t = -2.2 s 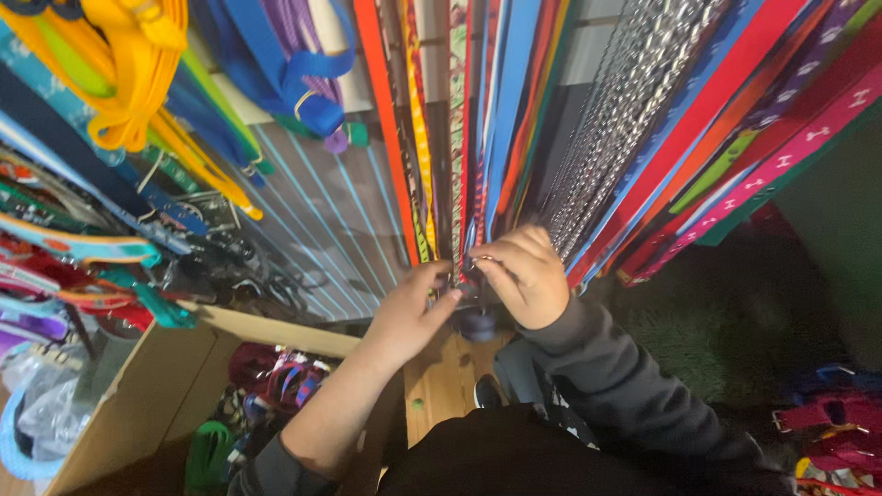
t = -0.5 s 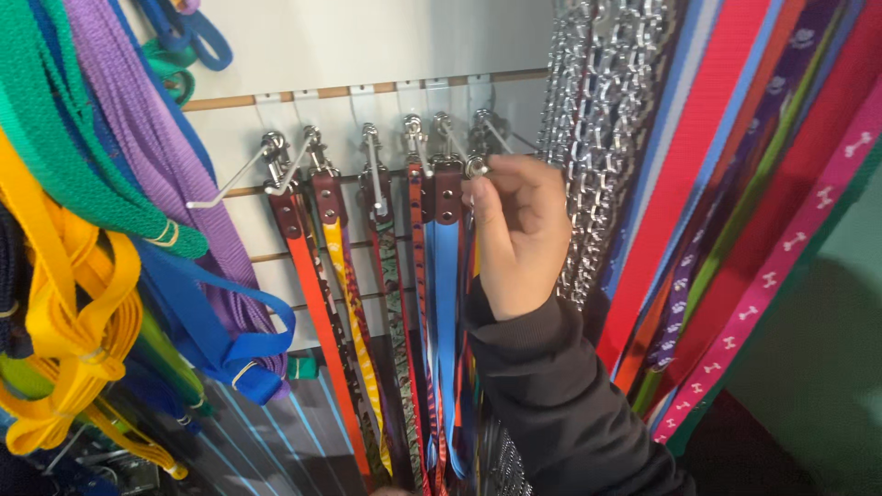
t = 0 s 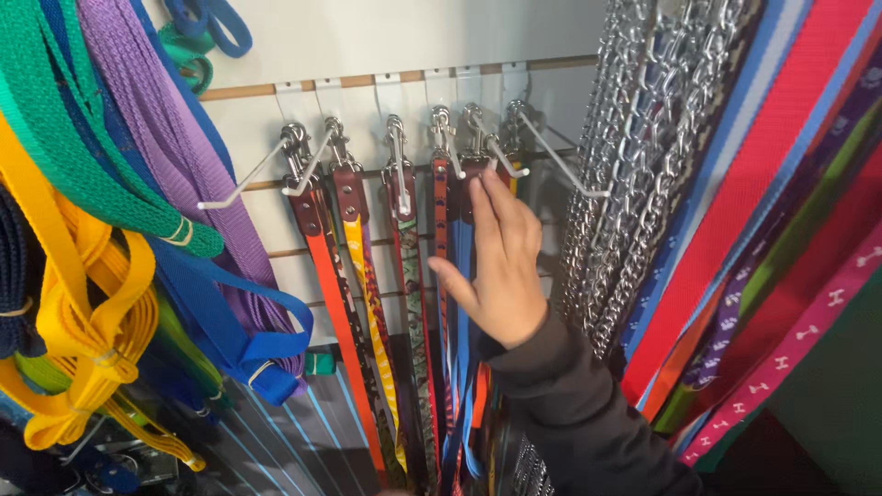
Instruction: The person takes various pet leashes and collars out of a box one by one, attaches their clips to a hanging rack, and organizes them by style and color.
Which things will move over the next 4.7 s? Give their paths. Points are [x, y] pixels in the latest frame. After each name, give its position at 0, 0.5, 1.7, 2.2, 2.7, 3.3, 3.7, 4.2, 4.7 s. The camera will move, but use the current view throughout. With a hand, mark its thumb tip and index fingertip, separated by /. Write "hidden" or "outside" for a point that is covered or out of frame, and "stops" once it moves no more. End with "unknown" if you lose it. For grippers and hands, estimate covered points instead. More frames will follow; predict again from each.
right hand: [432, 250]/[473, 185] [408, 300]/[417, 246] outside outside outside outside outside outside outside

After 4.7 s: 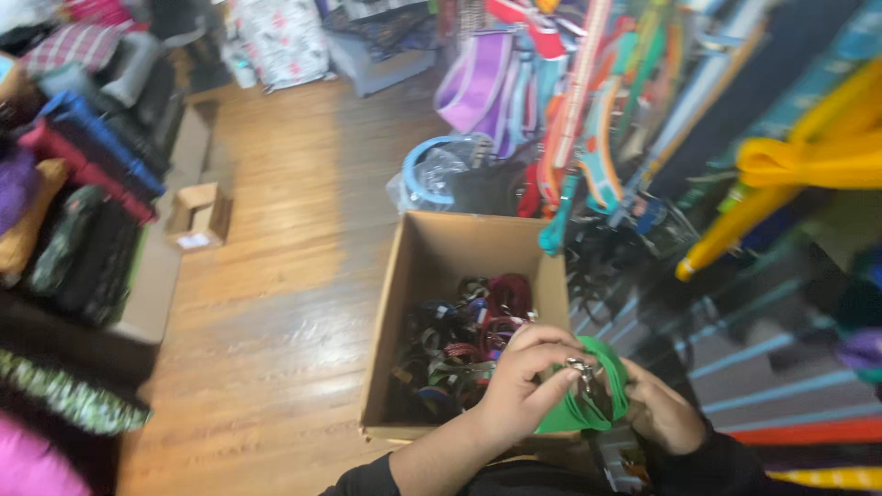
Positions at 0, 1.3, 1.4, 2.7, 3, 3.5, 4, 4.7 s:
bright green leash: [593, 386] outside outside hidden hidden hidden hidden hidden
left hand: [576, 368]/[587, 358] outside outside outside outside outside outside outside
right hand: [618, 387]/[589, 359] outside outside unknown

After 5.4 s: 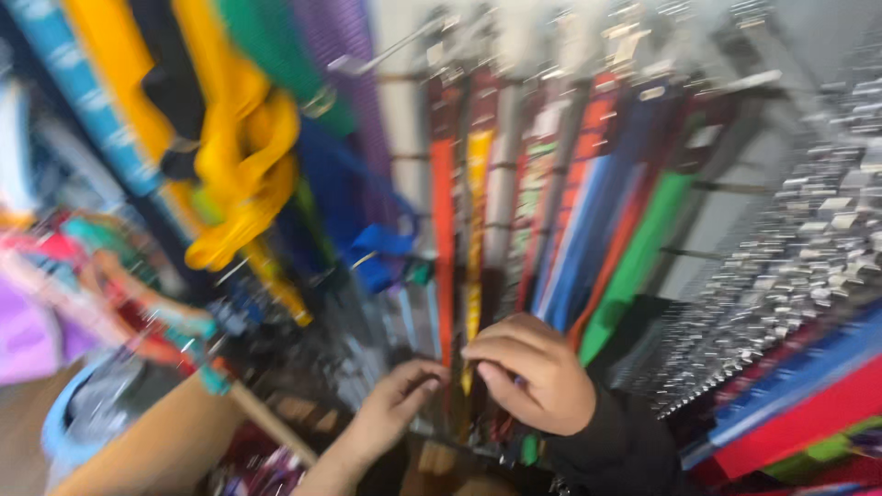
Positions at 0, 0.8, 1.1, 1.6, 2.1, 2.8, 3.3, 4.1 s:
left hand: [438, 386]/[452, 380] outside outside outside outside outside outside outside
right hand: [484, 362]/[467, 350] outside outside outside outside outside outside outside

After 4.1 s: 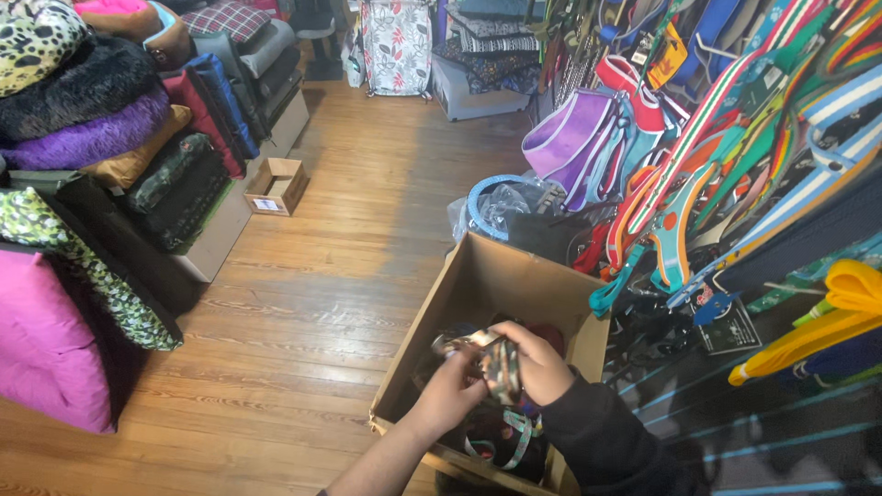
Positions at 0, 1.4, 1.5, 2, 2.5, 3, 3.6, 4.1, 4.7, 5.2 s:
camouflage leash: [489, 361] [598, 465] [591, 493] outside outside outside hidden hidden hidden hidden
left hand: [490, 377]/[491, 354] [467, 411]/[473, 415] [465, 404]/[472, 409] [506, 458]/[515, 466] outside outside outside outside outside outside
right hand: [495, 349]/[480, 344] [619, 470]/[625, 434] [623, 494]/[625, 461] outside outside outside unknown

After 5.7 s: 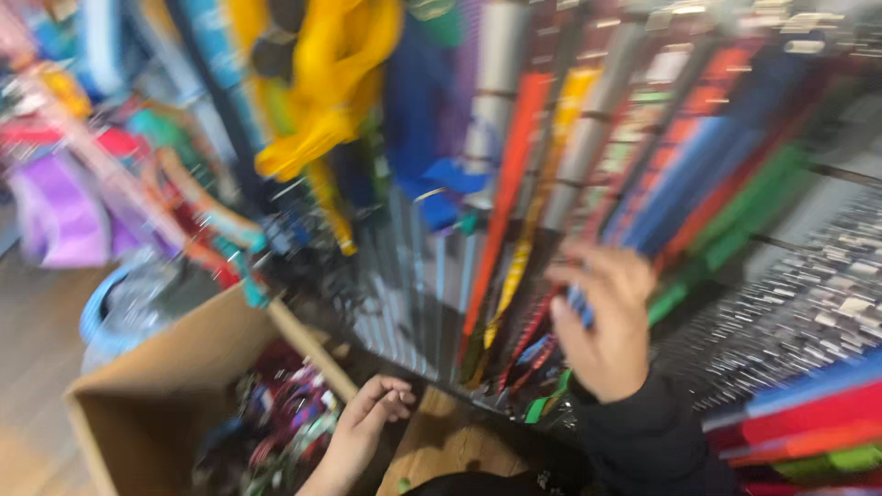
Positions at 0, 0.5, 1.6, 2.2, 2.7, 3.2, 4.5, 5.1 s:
wide maroon leash: [278, 361] [278, 361] hidden [267, 356] [259, 361] [238, 376] [172, 471] [414, 402]
left hand: [396, 395]/[408, 390] [224, 491]/[239, 484] outside outside/[183, 486] [174, 493]/[188, 487] [181, 489]/[186, 477] [211, 462]/[216, 423] [397, 382]/[432, 380]
right hand: [563, 294]/[561, 270] [351, 419]/[345, 425] [188, 381]/[204, 379] [267, 382]/[275, 361] [270, 382]/[263, 368] [258, 387]/[246, 370] outside/[247, 460] [440, 455]/[434, 441]

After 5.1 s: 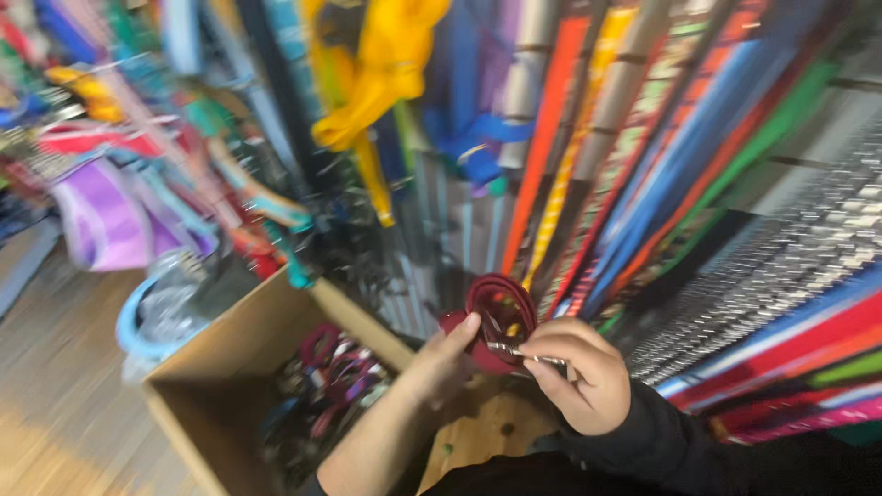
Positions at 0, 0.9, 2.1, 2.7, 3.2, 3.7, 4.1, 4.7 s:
wide maroon leash: [496, 320] [638, 287] [734, 197] [700, 259] [678, 187] [719, 150] [743, 109] [743, 109]
left hand: [470, 314]/[497, 313] [630, 286]/[636, 277] [671, 272]/[683, 278] [613, 310]/[616, 285] [592, 320]/[597, 307] [589, 337]/[594, 329] [518, 322]/[528, 318] [287, 450]/[304, 440]
right hand: [530, 357]/[522, 347] [638, 260]/[635, 230] outside [751, 54]/outside [743, 38]/outside [753, 73]/outside [607, 219]/[605, 195] [382, 373]/[374, 381]

